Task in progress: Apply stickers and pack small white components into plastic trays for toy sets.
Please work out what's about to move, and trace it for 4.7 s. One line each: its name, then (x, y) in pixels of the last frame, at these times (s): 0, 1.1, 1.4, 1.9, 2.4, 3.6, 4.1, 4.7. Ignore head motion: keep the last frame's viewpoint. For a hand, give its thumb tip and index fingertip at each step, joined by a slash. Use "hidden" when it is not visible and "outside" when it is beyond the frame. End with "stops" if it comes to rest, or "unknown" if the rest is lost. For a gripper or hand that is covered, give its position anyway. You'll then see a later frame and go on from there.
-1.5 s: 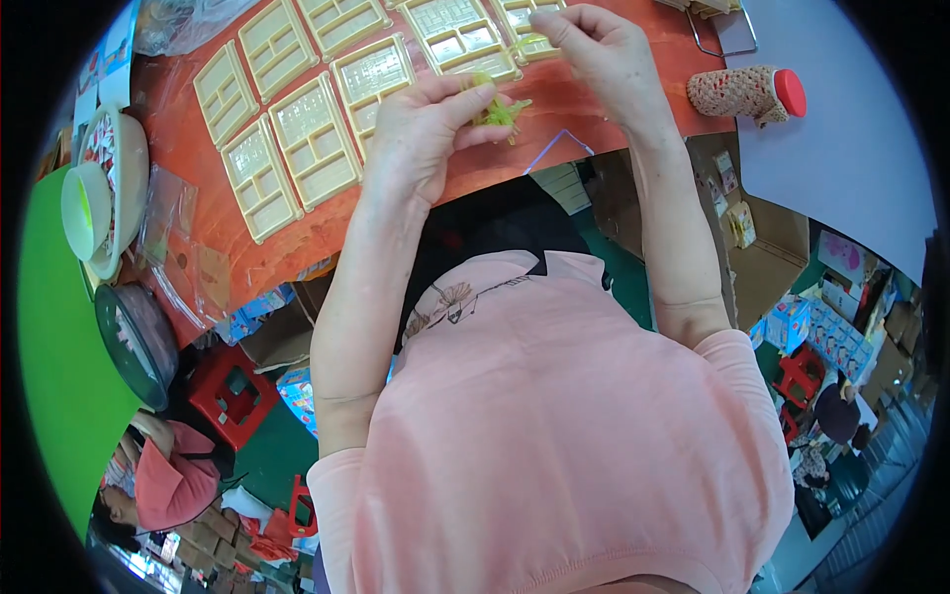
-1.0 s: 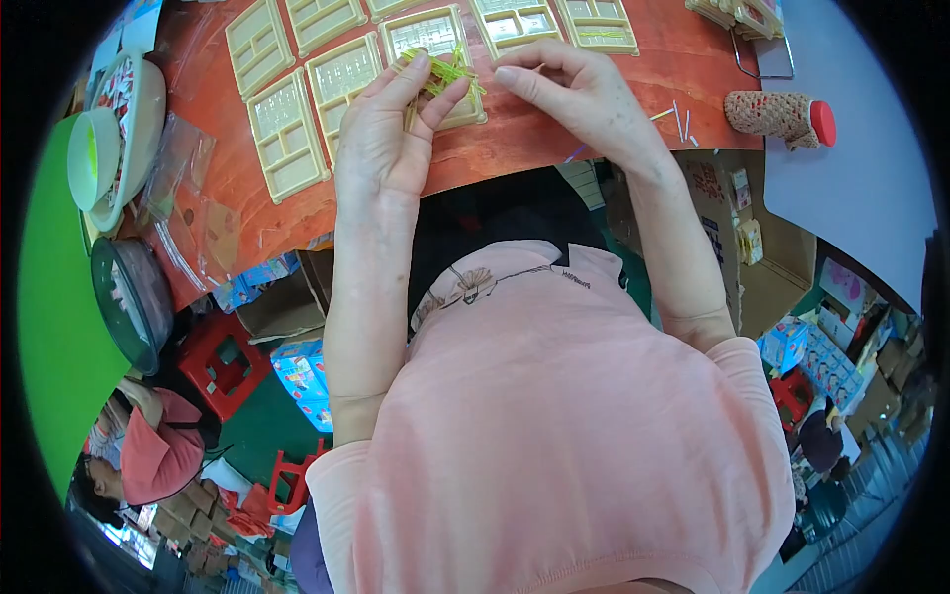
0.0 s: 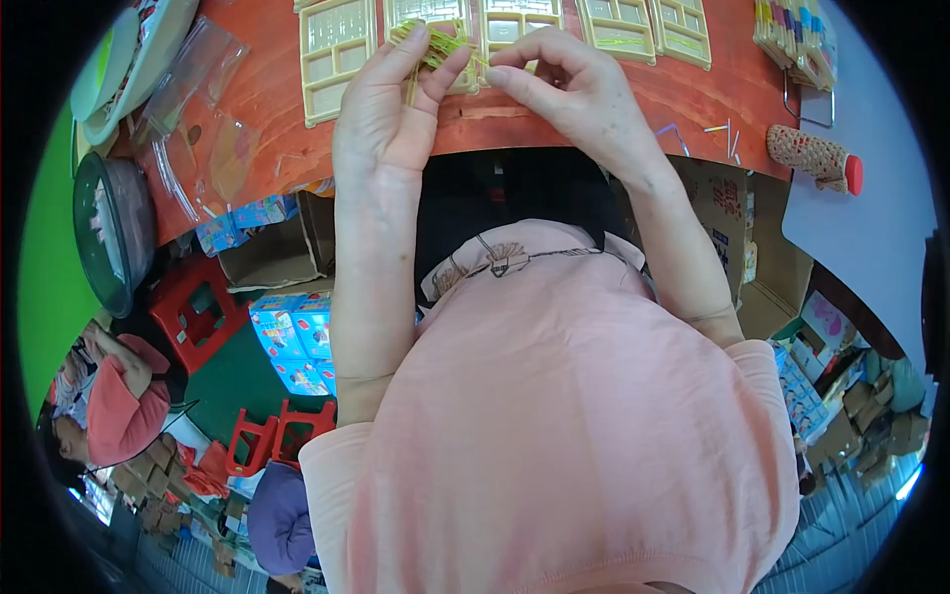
bunch of yellow-green plastic sticks: (435, 45) (361, 80) (277, 105) (302, 116) (313, 104) (384, 13) outside outside
left hand: (418, 30)/(419, 22) (337, 75)/(340, 57) (257, 110)/(261, 98) (280, 112)/(286, 104) (295, 100)/(301, 91) outside outside outside
right hand: (504, 75)/(507, 66) (413, 91)/(419, 81) (390, 74)/(399, 69) (362, 86)/(368, 77) (367, 58)/(376, 56) outside outside outside

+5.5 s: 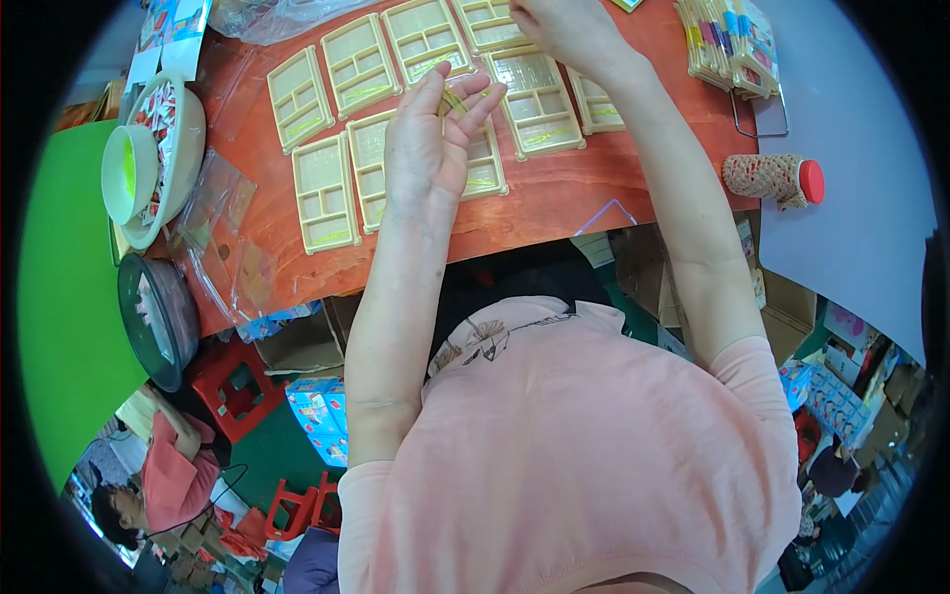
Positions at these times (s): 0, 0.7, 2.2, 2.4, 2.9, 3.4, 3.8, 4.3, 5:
bunch of pink packets: hidden hidden hidden hidden hidden (143, 270) (123, 235) (407, 121) (530, 115)
left hand: (436, 72)/(451, 66) (464, 69)/(483, 63) (127, 157)/(128, 154) (106, 206)/(101, 207) (167, 259)/(167, 259) (136, 275)/(133, 275) (115, 254)/(105, 245) (371, 120)/(379, 90) (510, 108)/(497, 81)
right hand: (522, 13)/(528, 10) (489, 50)/(487, 49) (607, 180)/(604, 176) (604, 177)/(604, 173) (610, 176)/(608, 172) (603, 174)/(602, 170) (596, 174)/(591, 163) (437, 90)/(425, 73) (632, 99)/(633, 96)

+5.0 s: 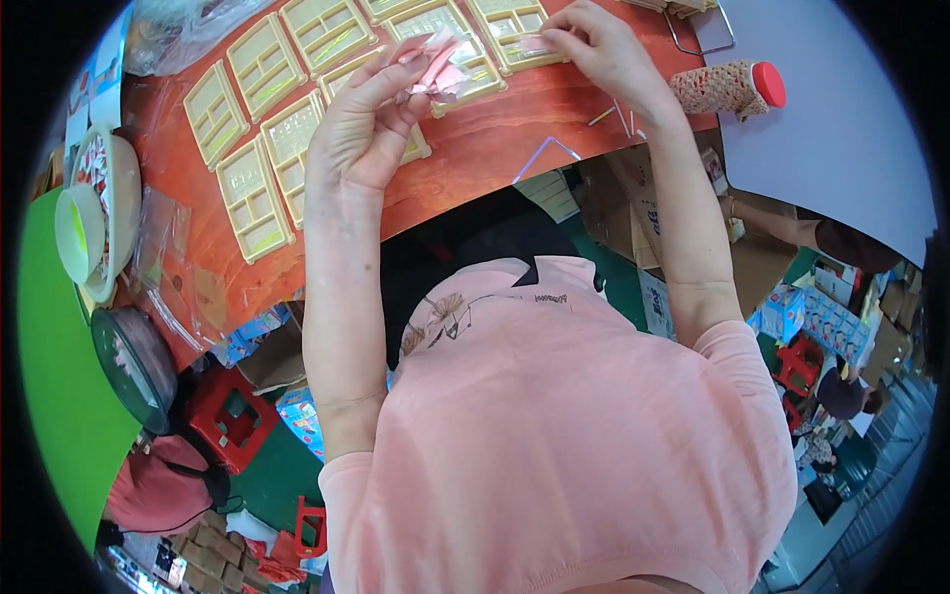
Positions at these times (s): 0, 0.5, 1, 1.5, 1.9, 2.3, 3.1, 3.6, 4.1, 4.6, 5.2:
bunch of pink packets: (438, 68) (452, 84) (444, 98) (388, 104) (398, 134) (296, 172) (277, 215) (291, 228) (228, 256) (242, 222) (224, 174)
small pink packet: hidden hidden hidden hidden (358, 104) (384, 138) hidden hidden (396, 147) stops
small pink packet: hidden hidden hidden hidden hidden hidden (316, 178) (312, 183) (309, 189) stops
small pink packet: hidden hidden hidden hidden hidden hidden hidden hidden hidden (235, 147) (220, 131)
left hand: (412, 65)/(400, 43) (425, 75)/(421, 57) (418, 84)/(414, 68) (355, 103)/(351, 87) (378, 110)/(369, 90) (271, 177)/(265, 163) (255, 219)/(240, 205) (271, 223)/(257, 209) (208, 268)/(200, 266) (219, 220)/(211, 217) (205, 173)/(195, 172)
right hand: (552, 31)/(554, 29) (481, 63)/(469, 32) (438, 60)/(431, 47) (464, 76)/(476, 56) (385, 102)/(375, 90) (393, 122)/(402, 114) (320, 164)/(327, 158) (276, 210)/(291, 198) (262, 221)/(273, 204) (229, 164)/(248, 147) (237, 167)/(257, 150)

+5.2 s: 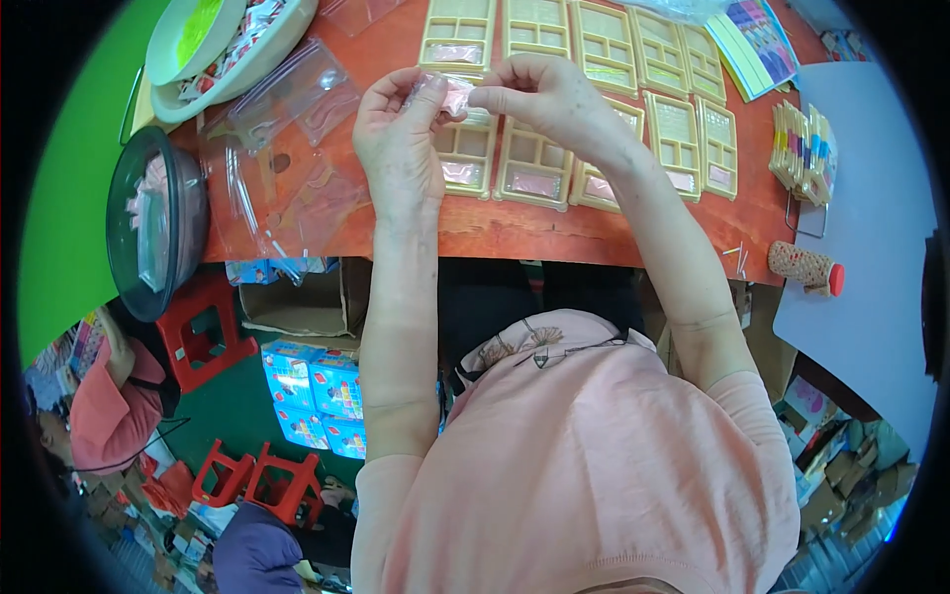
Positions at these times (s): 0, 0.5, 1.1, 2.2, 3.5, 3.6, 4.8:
bunch of pink packets: (453, 98) (499, 96) (554, 99) (637, 111) hidden hidden hidden
small pink packet: hidden hidden (561, 76) (609, 73) stops
left hand: (437, 80)/(416, 69) (485, 77)/(470, 69) (548, 77)/(535, 62) (632, 92)/(620, 80) (660, 110)/(655, 110) (656, 113)/(651, 113) (305, 87)/(296, 83)
right hand: (475, 103)/(487, 102) (552, 46)/(546, 44) (588, 80)/(585, 83) (690, 86)/(688, 80) (721, 84)/(712, 81) (717, 80)/(710, 78) (663, 108)/(659, 83)

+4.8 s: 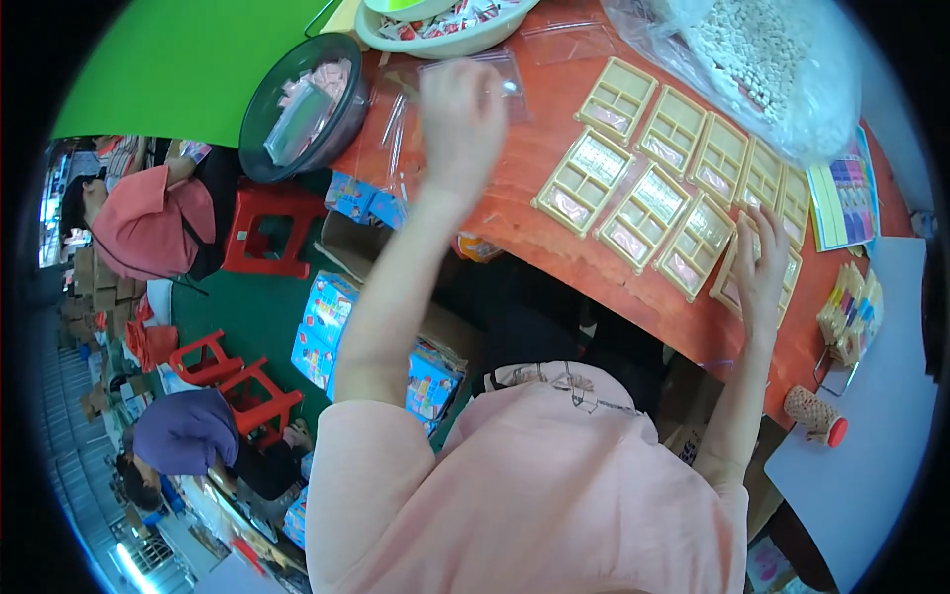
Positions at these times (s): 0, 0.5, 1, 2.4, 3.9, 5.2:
bunch of strawberry sachets: hidden hidden hidden (704, 266) (671, 241) (616, 231)
left hand: (502, 82)/(497, 75) (504, 32)/(496, 4) outside (714, 253)/(712, 230) (685, 233)/(681, 217) (636, 222)/(631, 202)
right hand: (747, 226)/(752, 206) (747, 262)/(745, 251) (743, 252)/(740, 240) (786, 312)/(785, 303) (744, 310)/(746, 299) (693, 268)/(700, 260)

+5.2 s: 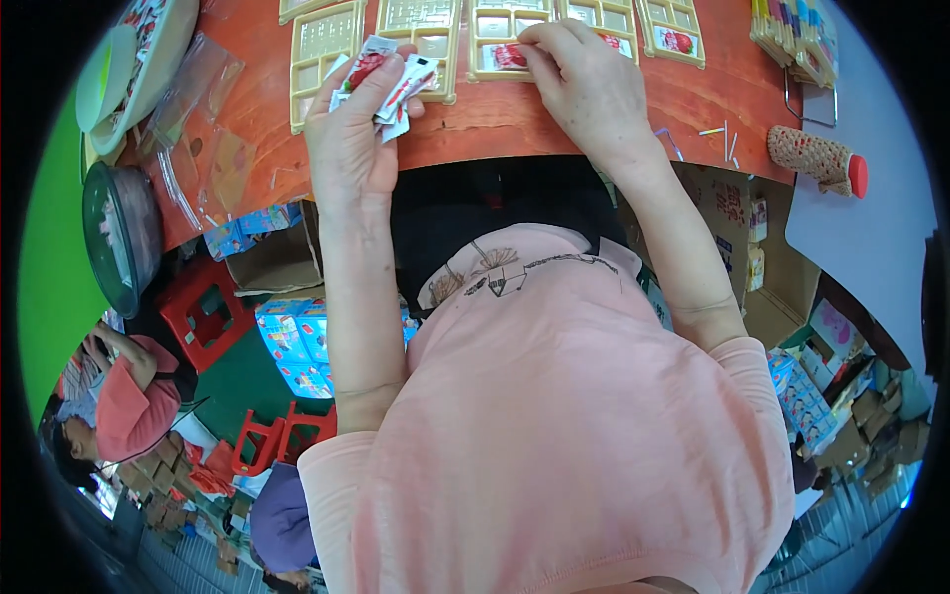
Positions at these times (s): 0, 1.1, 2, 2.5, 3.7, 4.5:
bunch of strawberry sachets: (386, 86) (355, 134) (292, 167) (344, 123) (352, 64) (381, 45)
strawberry sachet: hidden (406, 75) hidden hidden (427, 71) (427, 71)
strawberry sachet: hidden hidden (318, 98) hidden hidden (294, 102)
strawberry sachet: hidden hidden hidden (318, 96) outside outside
left hand: (392, 60)/(383, 43) (337, 106)/(345, 74) (269, 140)/(280, 130) (347, 83)/(359, 71) (353, 12)/(362, 8) (327, 9)/outside
right hand: (527, 52)/(532, 38) (400, 60)/(407, 42) (337, 107)/(333, 94) (337, 76)/(346, 73) outside (426, 22)/(403, 9)

